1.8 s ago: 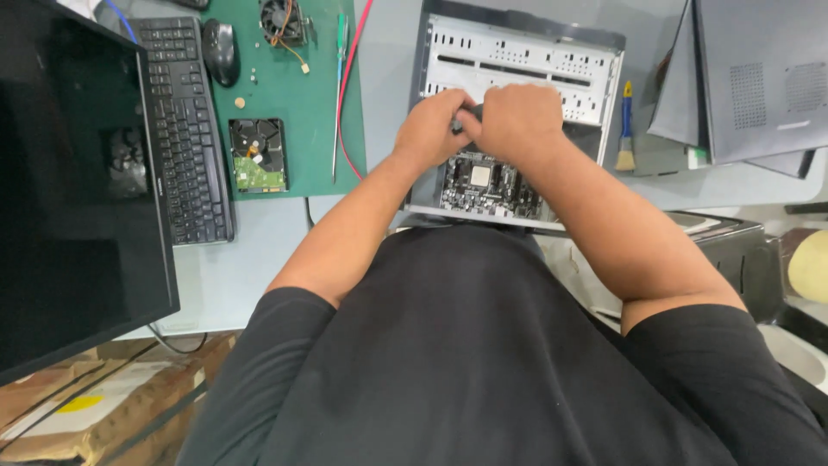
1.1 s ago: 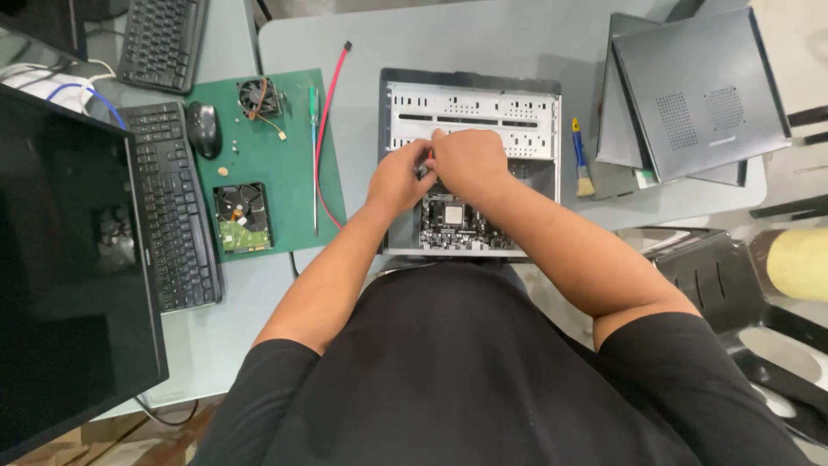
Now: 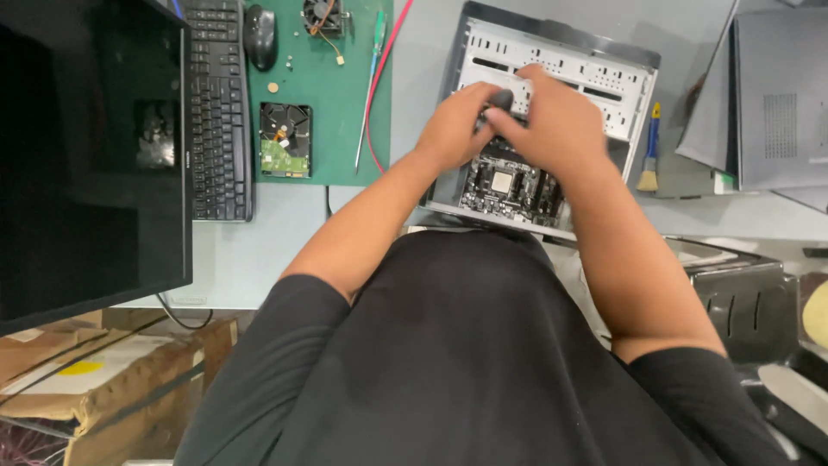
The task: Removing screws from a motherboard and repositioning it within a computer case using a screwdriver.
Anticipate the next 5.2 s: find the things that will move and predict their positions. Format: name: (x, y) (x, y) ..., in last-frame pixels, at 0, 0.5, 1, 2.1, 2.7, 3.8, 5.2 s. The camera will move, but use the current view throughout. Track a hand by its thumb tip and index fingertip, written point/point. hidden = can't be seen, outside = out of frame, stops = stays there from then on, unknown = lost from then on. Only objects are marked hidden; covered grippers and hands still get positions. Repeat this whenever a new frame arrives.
orange and black screwdriver: (495, 106) (316, 59) (345, 104) (356, 108) (395, 106) (737, 148) (523, 173)
left hand: (494, 120)/(505, 97) (327, 64)/(319, 62) (347, 124)/(342, 114) (358, 124)/(340, 115) (387, 123)/(383, 129) (498, 179)/(465, 165) (479, 127)/(473, 155)
right hand: (493, 114)/(519, 76) (617, 175)/(618, 176) (599, 182)/(606, 187) (619, 180)/(623, 155) (621, 158)/(624, 147) (731, 163)/(732, 112) (528, 186)/(533, 163)

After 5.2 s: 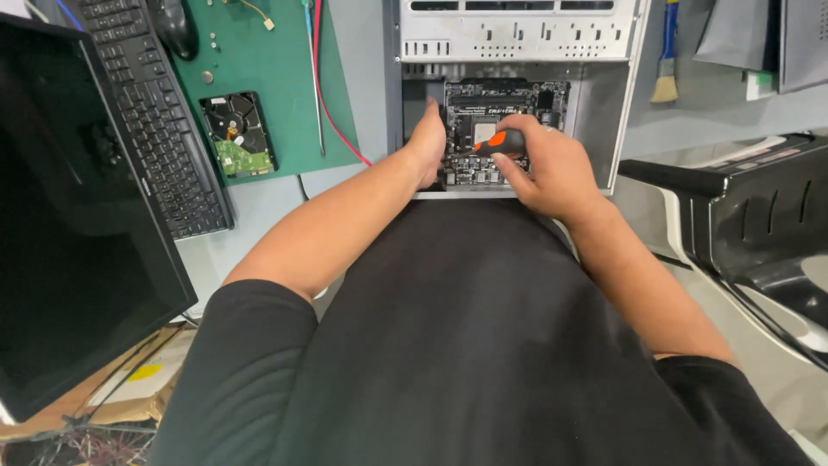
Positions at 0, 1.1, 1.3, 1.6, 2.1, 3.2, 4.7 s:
orange and black screwdriver: (493, 144) (470, 156) (469, 154) (466, 154) (457, 154) (462, 177) (447, 190)
left hand: (433, 92)/(440, 117) (431, 102)/(444, 126) (432, 102)/(440, 124) (433, 101)/(449, 123) (463, 95)/(488, 113) (477, 191)/(464, 164) (466, 194)/(448, 185)
right hand: (501, 158)/(503, 130) (474, 169)/(478, 143) (472, 168)/(478, 141) (469, 168)/(475, 141) (465, 178)/(466, 151) (473, 192)/(480, 164) (458, 204)/(450, 169)

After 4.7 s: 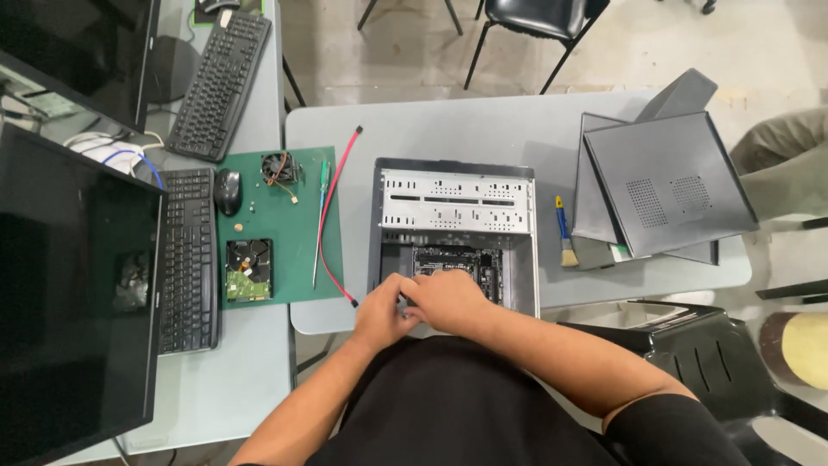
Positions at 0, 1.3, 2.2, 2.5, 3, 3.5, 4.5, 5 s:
left hand: (421, 309)/(407, 298) (416, 307)/(409, 290) (416, 313)/(410, 302) (415, 315)/(409, 295) (418, 317)/(410, 290) (414, 309)/(414, 298) (417, 313)/(411, 267) (415, 311)/(417, 289)
right hand: (414, 311)/(409, 286) (408, 304)/(432, 299) (410, 306)/(423, 296) (413, 311)/(429, 293) (407, 312)/(416, 288) (410, 302)/(436, 305) (411, 308)/(417, 289) (410, 308)/(418, 288)

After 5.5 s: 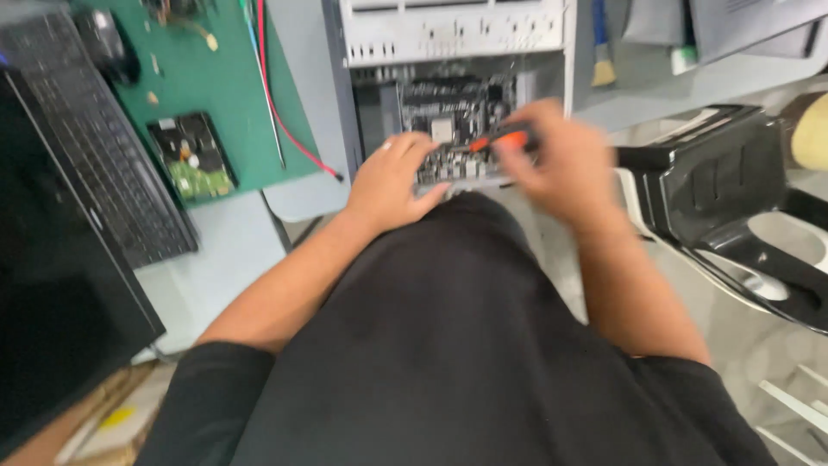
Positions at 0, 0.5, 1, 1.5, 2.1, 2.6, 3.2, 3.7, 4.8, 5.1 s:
orange and black screwdriver: (494, 141) (545, 148) (536, 151) (536, 154) (547, 154) (545, 160) (533, 157) (533, 164) (536, 152) (533, 148)
left hand: (446, 188)/(437, 145) (482, 191)/(466, 168) (480, 191)/(470, 168) (481, 190)/(473, 167) (486, 188)/(474, 167) (490, 191)/(477, 168) (502, 194)/(507, 149) (536, 175)/(515, 170) outside (797, 223)/(812, 218)
right hand: (498, 147)/(511, 120) (552, 148)/(562, 136) (539, 155)/(547, 140) (538, 158)/(545, 145) (552, 154)/(561, 142) (553, 175)/(554, 153) (541, 171)/(545, 151) (534, 176)/(538, 154) (541, 169)/(541, 150) (535, 162)/(538, 139)

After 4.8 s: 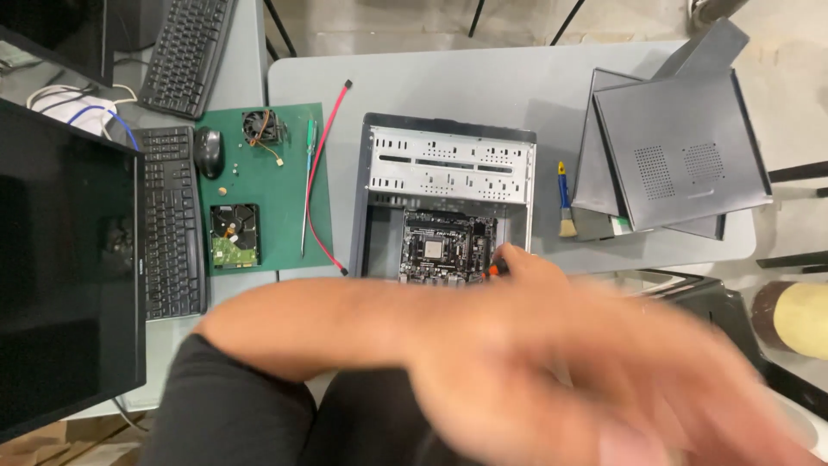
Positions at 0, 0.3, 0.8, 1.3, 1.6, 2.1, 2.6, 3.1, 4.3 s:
orange and black screwdriver: (495, 269) (495, 267) (492, 272) (494, 271) (495, 270) (504, 270) (511, 265) (513, 271) (502, 283)
left hand: (590, 294)/(610, 297) (573, 284)/(590, 287) (578, 275)/(591, 275) (607, 310)/(618, 304) (493, 292)/(492, 268) (501, 292)/(496, 263) (497, 286)/(496, 268) (464, 297)/(470, 261) (465, 298)/(462, 285)
right hand: (498, 282)/(500, 269) (495, 277)/(500, 261) (492, 281)/(490, 264) (499, 286)/(506, 271) (490, 277)/(509, 272) (509, 279)/(508, 264) (515, 273)/(513, 254) (520, 278)/(519, 264) (510, 298)/(506, 279)

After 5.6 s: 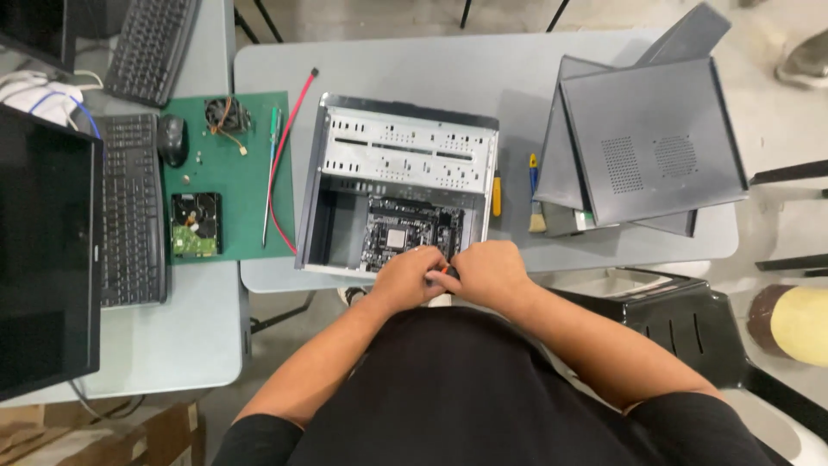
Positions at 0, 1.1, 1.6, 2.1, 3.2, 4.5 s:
left hand: (446, 284)/(441, 271) (447, 293)/(440, 276) (443, 291)/(444, 275) (446, 297)/(459, 256) (450, 287)/(444, 266) (437, 275)/(443, 261)
right hand: (437, 279)/(469, 279) (436, 293)/(458, 271) (443, 289)/(456, 271) (443, 276)/(470, 275) (439, 269)/(469, 274) (445, 256)/(466, 272)

